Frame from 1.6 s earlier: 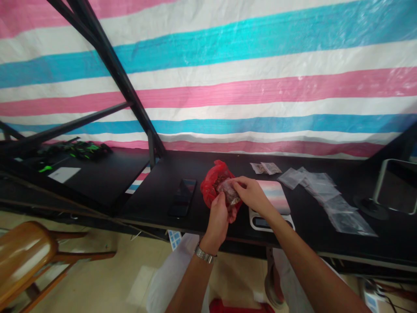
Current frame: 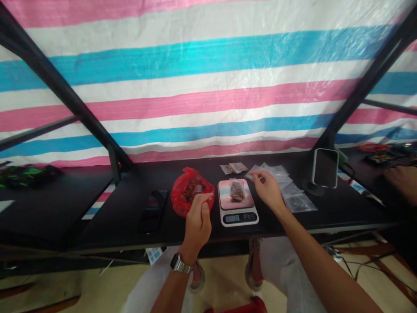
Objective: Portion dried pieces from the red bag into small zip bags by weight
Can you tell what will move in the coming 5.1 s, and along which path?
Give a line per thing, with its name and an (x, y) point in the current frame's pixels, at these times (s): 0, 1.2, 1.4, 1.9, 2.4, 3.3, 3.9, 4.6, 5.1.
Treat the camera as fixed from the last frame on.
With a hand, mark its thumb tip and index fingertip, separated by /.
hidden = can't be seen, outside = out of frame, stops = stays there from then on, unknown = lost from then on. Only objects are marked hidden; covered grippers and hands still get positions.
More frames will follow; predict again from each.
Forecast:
small clear zip bag of dried pieces: (237, 192) (237, 192) (237, 192) (220, 197) (214, 197) (215, 201) (217, 200) (211, 206) (210, 170)
right hand: (254, 173)/(249, 174) (237, 178)/(234, 178) (236, 179)/(234, 180) (221, 195)/(219, 198) (221, 188)/(222, 181) (220, 192)/(221, 195) (216, 193)/(217, 197) (202, 194)/(204, 195) (241, 166)/(238, 167)

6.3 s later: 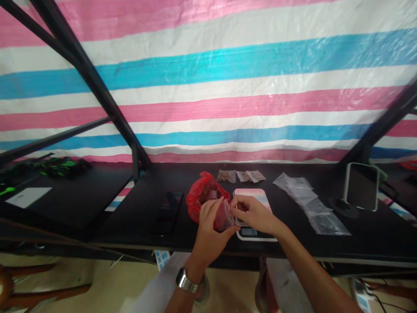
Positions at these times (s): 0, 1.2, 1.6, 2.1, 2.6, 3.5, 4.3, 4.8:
small clear zip bag: (225, 216) (211, 224) (196, 226) (196, 219) (194, 215) (201, 209) (192, 221) (188, 214)
tiny clear plastic scoop cup: (213, 195) (213, 195) (213, 195) (207, 196) (209, 200) (203, 193) (210, 193) (205, 199)
left hand: (234, 222)/(223, 199) (214, 227)/(208, 209) (202, 217)/(201, 210) (197, 205)/(197, 203) (192, 201)/(193, 198) (206, 205)/(200, 194) (194, 209)/(191, 203) (183, 200)/(188, 199)
right hand: (229, 212)/(234, 216) (212, 210)/(214, 216) (210, 196)/(211, 195) (203, 197)/(206, 197) (206, 201)/(206, 202) (207, 198)/(205, 191) (208, 192)/(211, 191) (203, 201)/(203, 201)

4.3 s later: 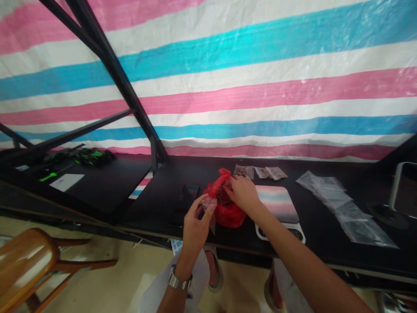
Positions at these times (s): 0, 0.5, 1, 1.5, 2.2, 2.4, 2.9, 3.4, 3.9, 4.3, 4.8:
small clear zip bag: (211, 213) (208, 206) (215, 203) (214, 206) (220, 222) (215, 216) (215, 211) (215, 210) (209, 211) (208, 206) (208, 203)
tiny clear plastic scoop cup: (227, 186) (222, 192) (227, 186) (218, 188) (228, 195) (224, 197) (224, 191) (218, 191) (230, 184) (223, 185) (223, 191)
left hand: (214, 202)/(209, 196) (203, 192)/(207, 191) (220, 201)/(211, 189) (221, 202)/(213, 189) (222, 209)/(218, 204) (214, 200)/(212, 197) (220, 203)/(212, 194) (222, 202)/(216, 190) (212, 200)/(209, 193) (211, 194)/(206, 191) (210, 192)/(206, 188)
right hand: (226, 186)/(228, 185) (221, 194)/(220, 194) (230, 184)/(230, 184) (224, 193)/(222, 186) (227, 198)/(228, 196) (225, 200)/(225, 199) (228, 189)/(228, 191) (225, 197)/(221, 191) (230, 186)/(228, 184) (222, 186)/(222, 184) (222, 191)/(222, 192)

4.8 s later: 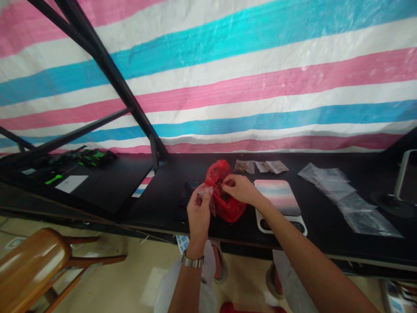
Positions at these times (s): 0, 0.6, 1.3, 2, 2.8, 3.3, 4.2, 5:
small clear zip bag: (208, 199) (217, 195) (213, 198) (212, 212) (214, 199) (220, 199) (212, 197) (237, 194)
tiny clear plastic scoop cup: (223, 187) (221, 184) (233, 182) (225, 196) (230, 186) (222, 184) (226, 190) (230, 187)
left hand: (210, 188)/(206, 184) (224, 193)/(216, 182) (217, 192)/(209, 184) (209, 202)/(207, 197) (220, 192)/(211, 186) (227, 195)/(217, 185) (217, 197)/(206, 185) (223, 199)/(218, 181)
right hand: (223, 187)/(223, 188) (227, 184)/(226, 183) (233, 183)/(232, 181) (224, 198)/(223, 196) (232, 182)/(232, 184) (227, 188)/(225, 187) (230, 184)/(227, 184) (242, 181)/(239, 185)

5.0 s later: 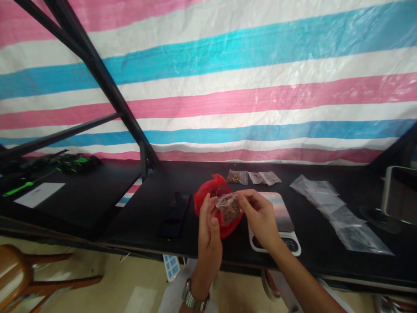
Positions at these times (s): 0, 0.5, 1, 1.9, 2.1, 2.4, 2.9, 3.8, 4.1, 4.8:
small clear zip bag: (229, 209) (262, 200) (267, 208) (267, 208) (267, 208) (267, 208) (268, 206) (225, 206) (223, 208) (223, 210)
left hand: (213, 215)/(209, 194) (217, 205)/(218, 191) (219, 214)/(227, 205) (220, 223)/(229, 221) (221, 229)/(231, 230) (210, 229)/(219, 228) (220, 225)/(228, 221) (216, 208)/(224, 215) (217, 207)/(225, 215) (220, 210)/(228, 216)
right hand: (234, 195)/(231, 199) (268, 186)/(266, 191) (282, 190)/(278, 192) (295, 190)/(287, 192) (279, 191)/(276, 195) (274, 191)/(273, 196) (272, 190)/(269, 195) (220, 190)/(221, 199) stops

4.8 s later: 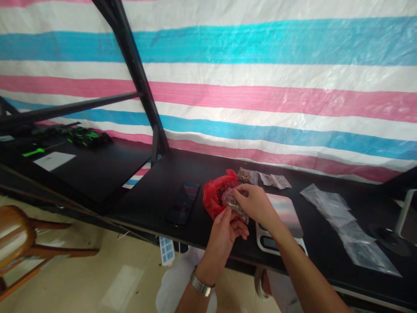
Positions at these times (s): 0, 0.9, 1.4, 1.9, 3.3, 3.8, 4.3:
small clear zip bag: (235, 205) (240, 203) (262, 209) (278, 210) (283, 208) (240, 202) (237, 205)
right hand: (235, 188)/(230, 193) (248, 192)/(242, 191) (274, 202)/(269, 205) (291, 201)/(286, 202) (294, 191)/(287, 195) (248, 185)/(240, 181) (241, 196)/(234, 195)

